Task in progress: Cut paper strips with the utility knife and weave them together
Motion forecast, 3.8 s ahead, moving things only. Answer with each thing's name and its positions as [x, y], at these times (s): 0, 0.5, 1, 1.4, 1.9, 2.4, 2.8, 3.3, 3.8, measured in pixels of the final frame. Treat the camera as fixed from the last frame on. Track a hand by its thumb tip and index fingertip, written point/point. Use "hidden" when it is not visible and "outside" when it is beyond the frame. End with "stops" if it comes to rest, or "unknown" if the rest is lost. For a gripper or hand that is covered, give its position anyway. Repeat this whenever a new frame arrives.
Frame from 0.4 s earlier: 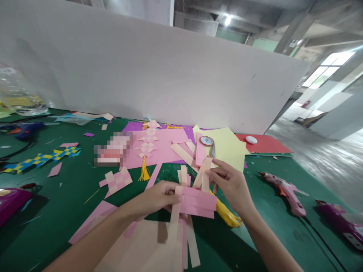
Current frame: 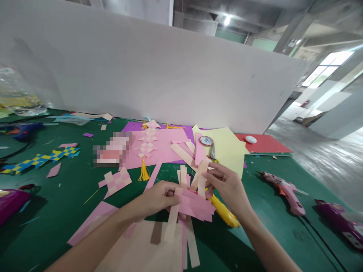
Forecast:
pink paper strip weave with cream cross strip: [192, 205] [190, 197] [190, 198] [191, 200] [191, 208] [190, 200] [188, 192] stops
cream paper strip: [199, 175] [203, 173] [201, 172] [189, 180] [190, 184] [192, 176] [194, 171] stops
cream paper strip: [202, 184] [203, 174] [201, 172] [190, 181] [192, 179] [193, 177] [195, 172] stops
left hand: [187, 198]/[192, 201] [184, 187]/[178, 198] [184, 188]/[182, 199] [185, 190]/[181, 200] [182, 197]/[175, 205] [183, 190]/[176, 200] [183, 184]/[181, 192] [181, 185]/[182, 189] [181, 184]/[184, 184]
right hand: [204, 172]/[203, 165] [203, 176]/[201, 165] [202, 177]/[201, 163] [200, 179]/[196, 173] [191, 189]/[187, 183] [200, 181]/[195, 173] [200, 181]/[196, 176] [201, 180]/[197, 173] [202, 179]/[198, 177]

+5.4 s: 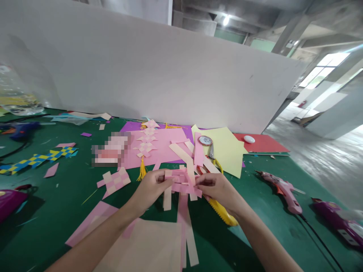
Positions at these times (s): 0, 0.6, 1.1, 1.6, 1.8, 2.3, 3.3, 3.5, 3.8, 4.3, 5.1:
pink paper strip weave with cream cross strip: [181, 182] [181, 179] [181, 177] [183, 179] [183, 179] [183, 178] [182, 175] [183, 175] [183, 177] stops
cream paper strip: [191, 178] [192, 177] [191, 178] [187, 178] [187, 178] [185, 178] [180, 182] [179, 183] [178, 189] [174, 187] [175, 189]
cream paper strip: [192, 179] [192, 177] [191, 179] [187, 179] [188, 178] [185, 179] [180, 182] [180, 183] [179, 190] [174, 188] [176, 190]
left hand: [177, 178]/[179, 179] [176, 173]/[177, 177] [175, 173]/[177, 175] [178, 176]/[181, 175] [178, 176]/[182, 175] [178, 174]/[183, 173] [175, 171]/[181, 175] [174, 172]/[180, 174] [176, 174]/[179, 177] [174, 171]/[177, 173] [176, 174]/[179, 175]
right hand: [196, 186]/[196, 189] [198, 179]/[194, 176] [196, 182]/[188, 173] [196, 186]/[186, 182] [197, 188]/[188, 180] [193, 186]/[183, 176] [185, 186]/[185, 191] [185, 188]/[183, 191] [184, 190]/[185, 193] [193, 187]/[190, 191] [199, 187]/[195, 188]

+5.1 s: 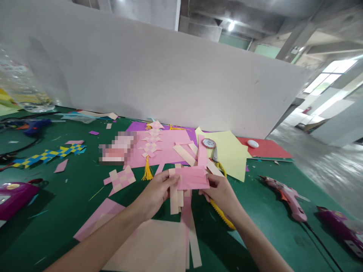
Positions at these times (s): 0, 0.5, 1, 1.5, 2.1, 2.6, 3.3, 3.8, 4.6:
pink paper strip weave with cream cross strip: [188, 179] [186, 174] [186, 174] [186, 175] [193, 184] [202, 178] [212, 184] [197, 199] [190, 191]
cream paper strip: [180, 190] [180, 186] [180, 188] [180, 189] [187, 199] [194, 190] [206, 169] [187, 176] [186, 176]
cream paper strip: [181, 190] [181, 188] [181, 189] [181, 191] [187, 200] [195, 191] [206, 170] [188, 177] [187, 176]
left hand: [182, 174]/[185, 176] [178, 171]/[178, 177] [178, 171]/[178, 175] [177, 170]/[178, 175] [185, 177]/[187, 183] [189, 183]/[194, 193] [182, 173]/[189, 182] [184, 182]/[191, 185] [180, 174]/[187, 177]
right hand: [203, 189]/[199, 190] [184, 197]/[187, 209] [186, 193]/[191, 208] [183, 197]/[190, 211] [192, 179]/[197, 192] [204, 171]/[205, 182] [207, 183]/[200, 179] [198, 197]/[187, 193] [197, 181]/[198, 190]

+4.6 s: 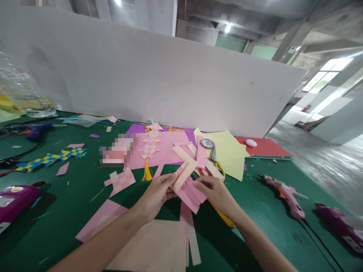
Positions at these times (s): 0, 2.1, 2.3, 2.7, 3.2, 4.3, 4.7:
pink paper strip weave with cream cross strip: [189, 190] [192, 197] [192, 198] [189, 194] [196, 197] [190, 187] [186, 176]
cream paper strip: [185, 175] [190, 175] [190, 175] [188, 180] [192, 184] [187, 176] [180, 165]
cream paper strip: [185, 176] [193, 188] [192, 186] [189, 181] [193, 186] [197, 179] [186, 191]
left hand: [178, 174]/[186, 177] [188, 181]/[190, 189] [187, 181]/[188, 191] [183, 178]/[184, 189] [189, 184]/[191, 192] [184, 180]/[185, 186] [177, 173]/[179, 176]
right hand: [195, 180]/[197, 189] [193, 188]/[198, 200] unknown

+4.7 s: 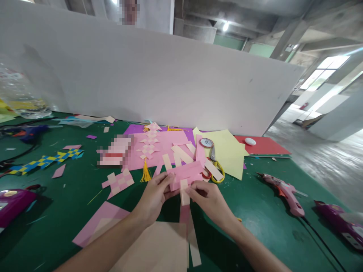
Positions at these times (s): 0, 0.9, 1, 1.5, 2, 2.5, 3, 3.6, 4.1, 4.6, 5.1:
pink paper strip weave with cream cross strip: [185, 177] [186, 179] [186, 179] [187, 184] [186, 188] [194, 197] [195, 202] [196, 204] [196, 204] [196, 200] [196, 200]
cream paper strip: [179, 165] [182, 168] [183, 169] [186, 172] [188, 175] [185, 178] [188, 182] [189, 184] [189, 184] [189, 182] [189, 181]
cream paper strip: [185, 192] [187, 194] [187, 195] [190, 197] [190, 201] [194, 192] [197, 190] [199, 191] [200, 192] [197, 187] [196, 186]
left hand: [176, 173]/[177, 177] [179, 176]/[181, 180] [180, 177]/[181, 183] [185, 184]/[185, 190] [186, 184]/[186, 190] [188, 188]/[175, 200] [190, 189]/[177, 200] [190, 192]/[179, 203] [191, 191]/[184, 204] [196, 200]/[195, 188] [194, 202]/[192, 184]
right hand: [189, 188]/[197, 200] [189, 186]/[197, 200] [189, 186]/[198, 200] [190, 186]/[196, 197] [189, 188]/[196, 192] [190, 188]/[194, 190] [198, 176]/[200, 181] [198, 179]/[197, 168] [198, 182]/[195, 171] [198, 179]/[196, 169] [196, 189]/[197, 192]

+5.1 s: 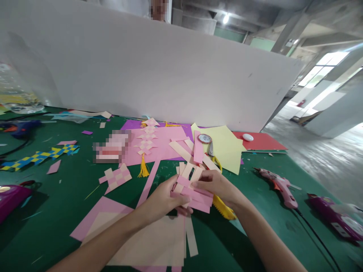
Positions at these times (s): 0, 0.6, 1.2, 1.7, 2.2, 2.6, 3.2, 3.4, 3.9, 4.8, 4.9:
cream paper strip: [186, 176] [187, 176] [185, 175] [190, 181] [188, 177] [188, 178] [190, 176] [190, 175] [192, 179] [189, 184] [189, 184]
cream paper strip: [193, 181] [192, 180] [190, 180] [196, 184] [193, 184] [193, 184] [196, 181] [195, 181] [194, 188] [193, 196] [193, 196]
left hand: [191, 196]/[190, 179] [190, 195]/[185, 173] [189, 192]/[183, 171] [190, 198]/[186, 175] [188, 196]/[185, 171] [187, 196]/[185, 171] [188, 188]/[187, 172] [188, 186]/[190, 181] [188, 183]/[188, 199] [186, 185]/[183, 191] [185, 185]/[182, 192]
right hand: [193, 184]/[194, 187] [192, 184]/[193, 189] [196, 184]/[197, 189] [191, 182]/[204, 189] [190, 179]/[195, 185] [189, 181]/[195, 187] [193, 178]/[201, 185] [193, 175]/[199, 183] [191, 177]/[200, 185] [189, 180]/[205, 188] [189, 181]/[205, 188]

